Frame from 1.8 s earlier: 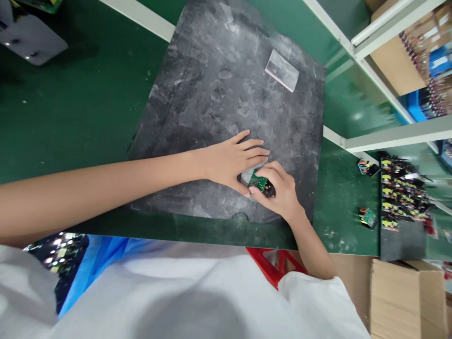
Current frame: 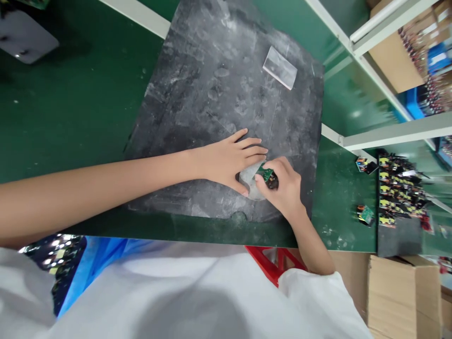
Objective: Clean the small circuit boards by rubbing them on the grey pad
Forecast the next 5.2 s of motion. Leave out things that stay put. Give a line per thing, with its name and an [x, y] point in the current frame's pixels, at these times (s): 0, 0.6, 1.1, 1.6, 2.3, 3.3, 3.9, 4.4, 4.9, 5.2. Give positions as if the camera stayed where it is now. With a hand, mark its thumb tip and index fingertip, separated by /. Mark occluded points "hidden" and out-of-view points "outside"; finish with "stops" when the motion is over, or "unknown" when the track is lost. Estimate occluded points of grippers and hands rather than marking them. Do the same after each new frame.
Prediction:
small green circuit board: [269, 178] [269, 177] [272, 176] [291, 173] [280, 194] [266, 181] [257, 191] [263, 178] [251, 191] [248, 195]
left hand: [249, 194]/[267, 161] [243, 200]/[266, 162] [241, 202]/[265, 162] [269, 155]/[243, 163] [240, 113]/[246, 139] [255, 112]/[273, 141] [239, 200]/[258, 157] stops
right hand: [254, 179]/[259, 176] [255, 177]/[260, 175] [258, 174]/[262, 172] [283, 168]/[284, 168] [268, 194]/[269, 190] [257, 179]/[260, 173] [246, 191]/[251, 184] [247, 179]/[252, 175] [240, 186]/[246, 179] [238, 189]/[245, 183]

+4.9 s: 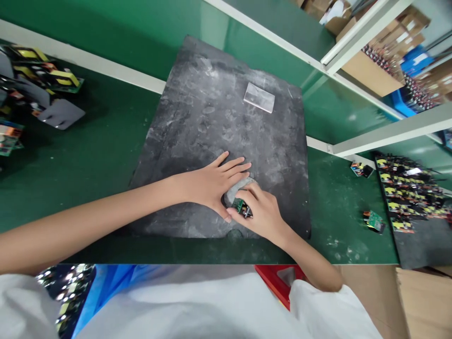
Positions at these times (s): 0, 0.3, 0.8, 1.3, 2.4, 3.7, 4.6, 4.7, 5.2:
small green circuit board: [242, 208] [240, 213] [249, 196] [243, 209] [247, 202] [247, 200] stops
right hand: [231, 205]/[238, 198] [230, 207]/[237, 201] [235, 200]/[242, 194] [233, 205]/[240, 200] [236, 203]/[241, 197] stops

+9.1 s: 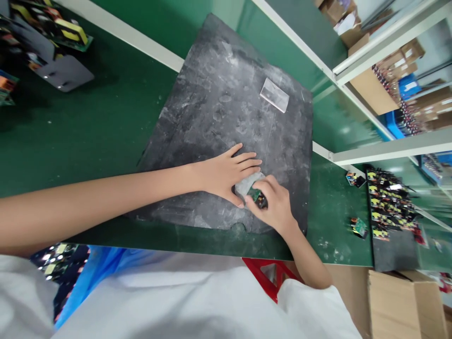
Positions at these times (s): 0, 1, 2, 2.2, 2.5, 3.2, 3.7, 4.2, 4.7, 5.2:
small green circuit board: [257, 198] [272, 183] [271, 185] [271, 184] [272, 184] [269, 189] [255, 201] [264, 194] [258, 197] [258, 197]
right hand: [249, 193]/[254, 190] [260, 182]/[264, 179] [262, 180]/[266, 178] [263, 180]/[266, 178] [263, 180]/[268, 178] [254, 188]/[259, 184] [249, 190]/[255, 186] stops

